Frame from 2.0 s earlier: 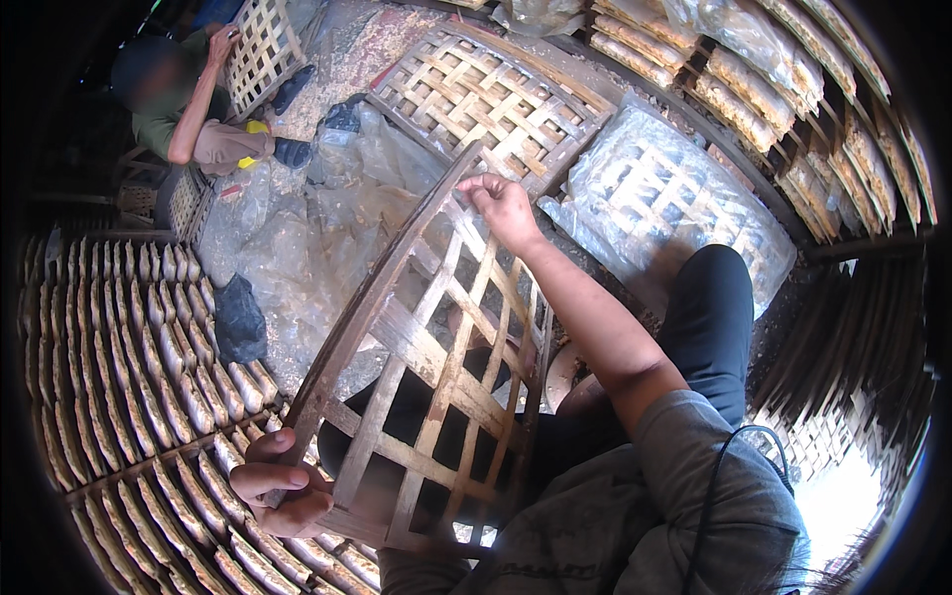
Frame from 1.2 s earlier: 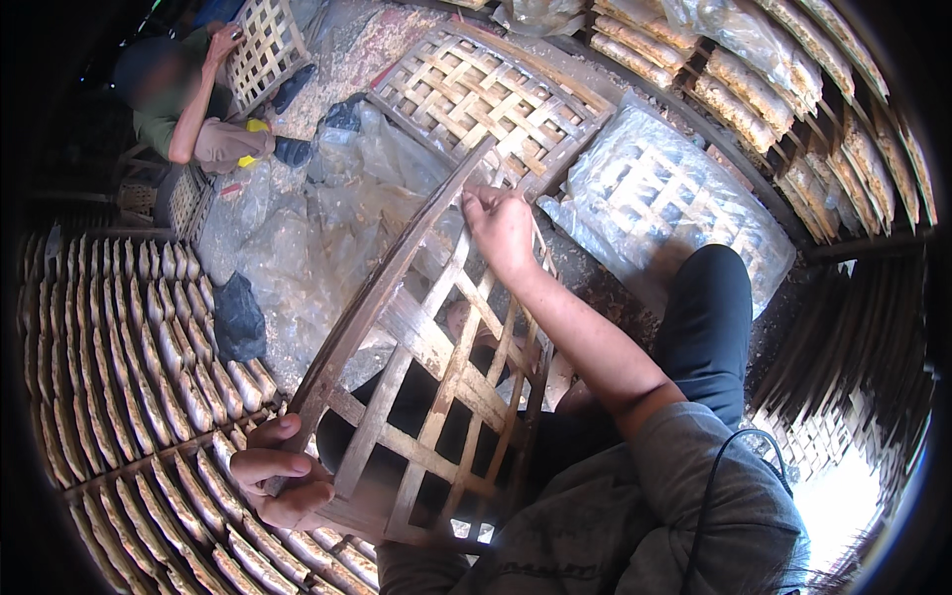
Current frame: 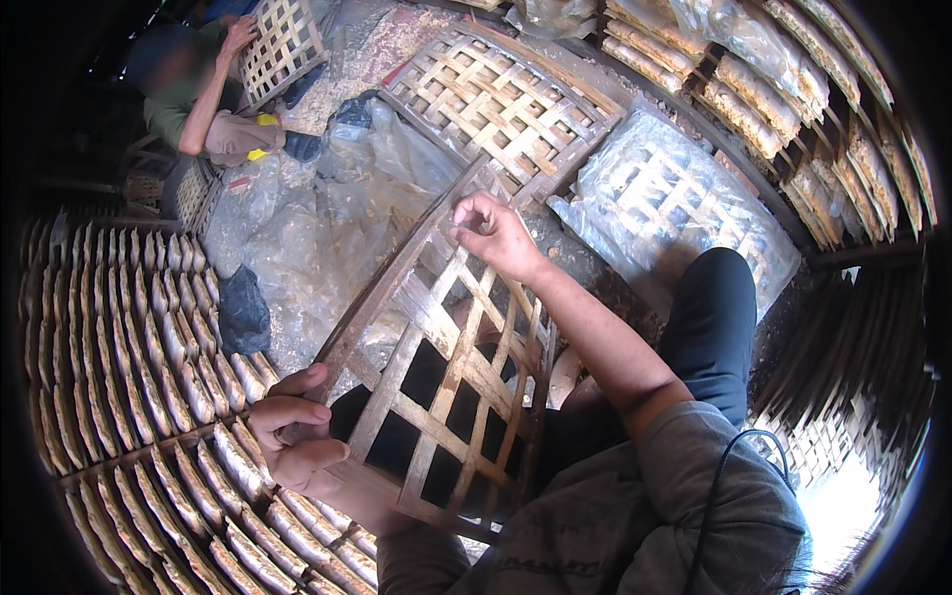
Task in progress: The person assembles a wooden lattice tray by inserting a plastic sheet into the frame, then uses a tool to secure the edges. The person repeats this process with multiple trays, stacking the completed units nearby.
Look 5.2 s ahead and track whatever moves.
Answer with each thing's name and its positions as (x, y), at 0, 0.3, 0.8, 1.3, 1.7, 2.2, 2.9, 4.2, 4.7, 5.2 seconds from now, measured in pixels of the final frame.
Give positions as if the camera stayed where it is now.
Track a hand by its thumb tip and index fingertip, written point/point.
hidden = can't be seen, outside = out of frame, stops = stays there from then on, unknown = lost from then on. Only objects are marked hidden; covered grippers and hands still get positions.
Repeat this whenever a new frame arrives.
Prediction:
woven bamboo lattice tray: (449, 357) (451, 354) (449, 362) (452, 364) (450, 361) (451, 361) (452, 365) (454, 368) (480, 328) (548, 286)
left hand: (350, 448)/(340, 447) (353, 427)/(351, 434) (354, 352)/(360, 372) (365, 328)/(366, 352) (367, 325)/(371, 350) (376, 317)/(373, 348) (371, 311)/(368, 341) (356, 317)/(356, 333) (325, 261)/(334, 265) (442, 205)/(386, 141)
right hand: (453, 230)/(461, 233) (453, 229)/(462, 231) (431, 275)/(428, 267) (442, 269)/(433, 258) (438, 272)/(429, 260) (420, 294)/(410, 285) (403, 278)/(404, 285) (447, 278)/(454, 296) (590, 335)/(573, 329) (638, 347)/(629, 302)

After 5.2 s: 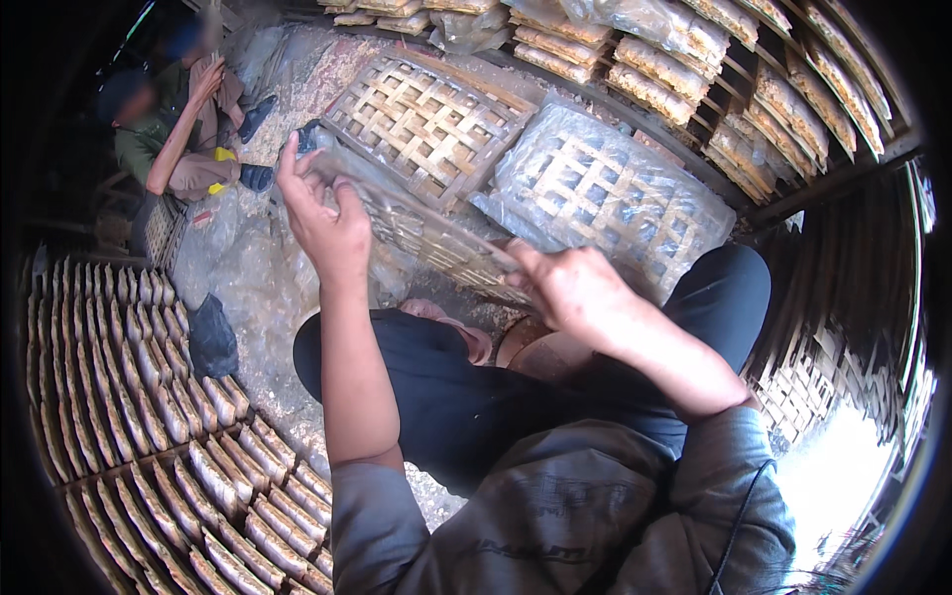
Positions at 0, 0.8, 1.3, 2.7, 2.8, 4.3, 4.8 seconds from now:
woven bamboo lattice tray: (424, 231) (647, 207) (640, 203) (596, 198) (597, 202) (599, 189) (599, 189)
translucent plastic sheet: hidden hidden hidden hidden hidden (395, 204) (383, 262)
left hand: (341, 182)/(296, 138) (476, 198)/(473, 203) (471, 176)/(468, 172) (433, 236)/(414, 238) (428, 237)/(409, 239) (354, 176)/(350, 168) (362, 204)/(362, 193)
right hand: (523, 279)/(506, 240) (785, 281)/(774, 261) (744, 267)/(730, 262) (651, 266)/(648, 277) (643, 270)/(641, 281) (422, 233)/(435, 163) (411, 281)/(414, 256)

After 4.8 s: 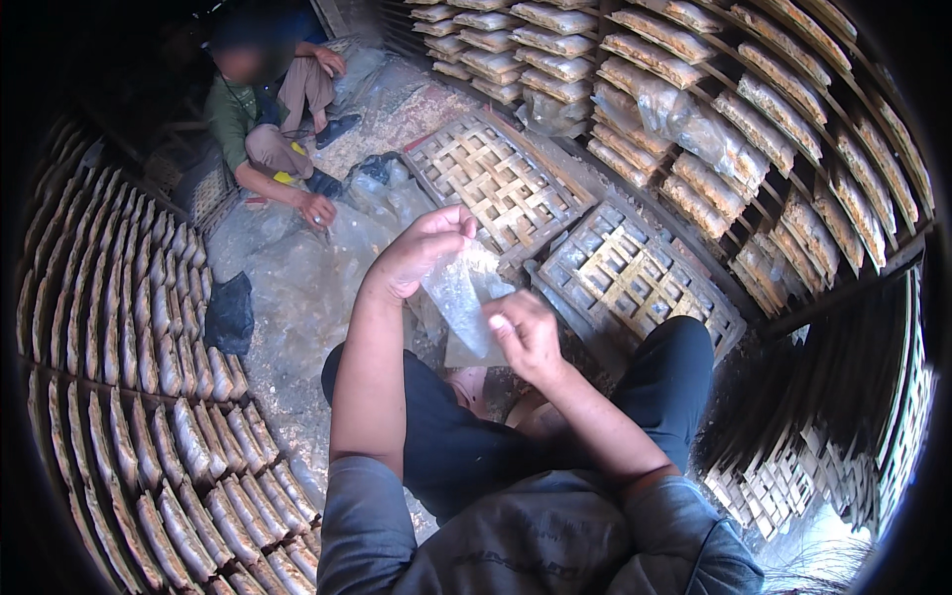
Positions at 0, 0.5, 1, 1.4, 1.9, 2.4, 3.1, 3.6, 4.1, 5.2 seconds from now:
translucent plastic sheet: (467, 297) (485, 317) (477, 289) (498, 288) (501, 300) (492, 287) (495, 293) (485, 287) (478, 277) (486, 277)
left hand: (466, 245)/(469, 236) (457, 255)/(457, 233) (445, 245)/(449, 242) (493, 258)/(493, 254) (500, 253)/(500, 248) (496, 238)/(492, 235) (492, 241)/(488, 238) (462, 228)/(457, 228) (450, 218)/(444, 220) (466, 218)/(461, 216)
right hand: (485, 320)/(490, 302) (495, 291)/(494, 275) (508, 302)/(504, 289) (498, 267)/(497, 263) (495, 278)/(498, 271) (500, 300)/(498, 292) (493, 300)/(504, 300) (518, 320)/(522, 310) (525, 316)/(531, 312) (510, 301)/(513, 293)

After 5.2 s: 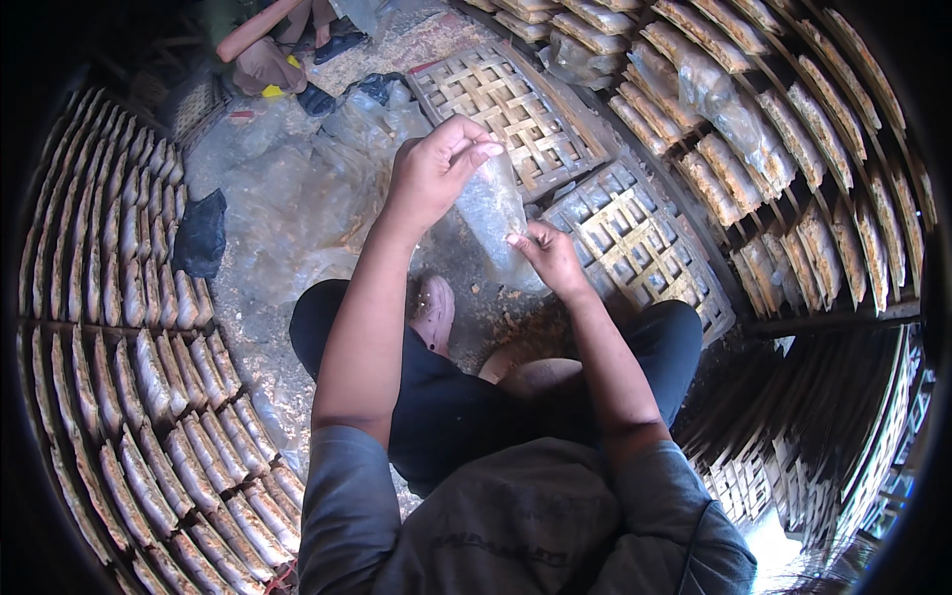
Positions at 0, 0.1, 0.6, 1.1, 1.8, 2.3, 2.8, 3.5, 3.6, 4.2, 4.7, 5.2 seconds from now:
translucent plastic sheet: (492, 217) (479, 214) (486, 214) (444, 197) (553, 293) (538, 291) (549, 271) (548, 279) (545, 285) (523, 272) (496, 247) (499, 289)
left hand: (488, 146)/(480, 143) (472, 137)/(464, 135) (482, 147)/(477, 142) (329, 110)/(310, 109) (517, 245)/(515, 244) (507, 243)/(509, 246) (518, 228)/(516, 222) (509, 224)/(512, 215) (508, 223)/(509, 219) (479, 194)/(478, 189) (381, 201)/(401, 148) (515, 222)/(522, 215)
right hand: (510, 246)/(514, 239) (516, 264)/(520, 256) (495, 242)/(493, 240) (561, 255)/(561, 255) (576, 257)/(565, 241) (573, 252)/(569, 240) (551, 255)/(552, 249) (555, 258)/(553, 252) (555, 259)/(553, 260) (559, 275)/(564, 281) (561, 240)/(561, 228) (545, 235)/(529, 208)

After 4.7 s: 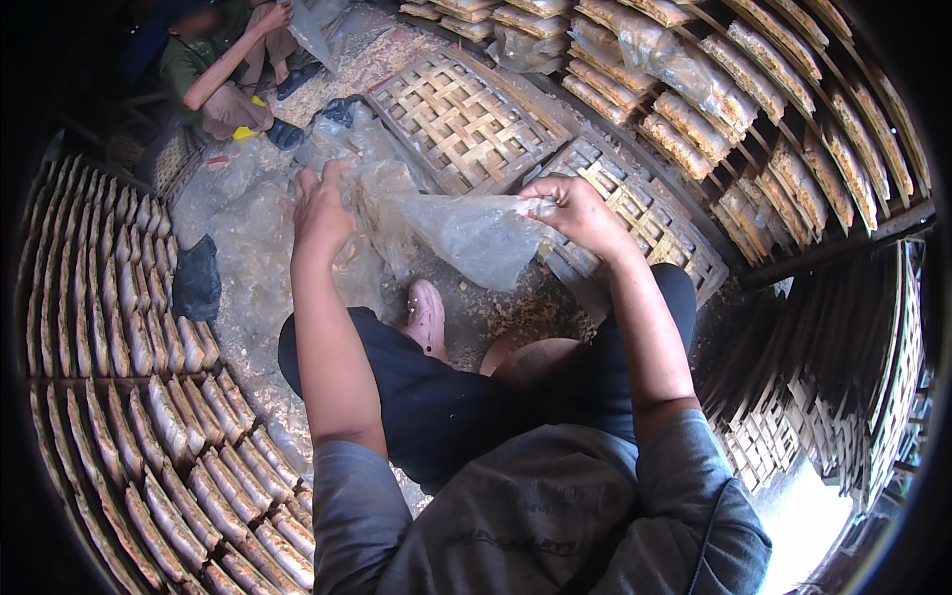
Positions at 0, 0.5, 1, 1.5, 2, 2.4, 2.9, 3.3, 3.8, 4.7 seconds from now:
translucent plastic sheet: (461, 234) (470, 273) (467, 269) (456, 266) (460, 248) (446, 233) (434, 222) (424, 208) (413, 202) (386, 225)
left hand: (350, 212)/(360, 160) (473, 207)/(480, 199) (478, 197)/(472, 194) (466, 183)/(462, 181) (422, 158)/(416, 162) (396, 153)/(390, 154) (350, 141)/(345, 144) (339, 134)/(333, 136) (313, 134)/(308, 137) (277, 146)/(271, 150)
right hand: (521, 215)/(520, 205) (504, 213)/(484, 190) (496, 214)/(488, 208) (500, 239)/(496, 231) (506, 261)/(517, 259) (507, 269)/(519, 267) (538, 280)/(538, 271) (510, 261)/(520, 262) (534, 274)/(530, 261) (503, 279)/(501, 275)

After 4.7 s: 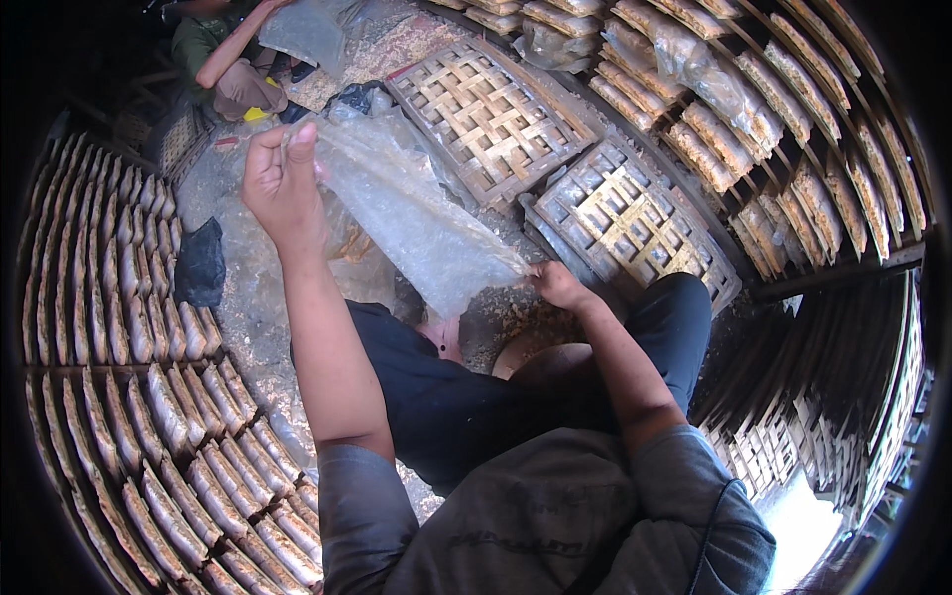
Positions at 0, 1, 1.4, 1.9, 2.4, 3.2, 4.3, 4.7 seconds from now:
translucent plastic sheet: (414, 220) (566, 233) (545, 264) (538, 273) (530, 287) (570, 266) (701, 210) (659, 218)
left hand: (306, 128)/(298, 133) (528, 239)/(525, 239) (526, 231)/(521, 231) (513, 227)/(510, 222) (512, 225)/(508, 222) (529, 258)/(529, 241) (591, 128)/(599, 121) (558, 195)/(568, 189)
right hand: (525, 280)/(522, 277) (559, 227)/(557, 233) (539, 248)/(537, 247) (546, 268)/(541, 255) (542, 265)/(543, 259) (609, 213)/(607, 225) (777, 272)/(781, 259) (715, 308)/(705, 289)

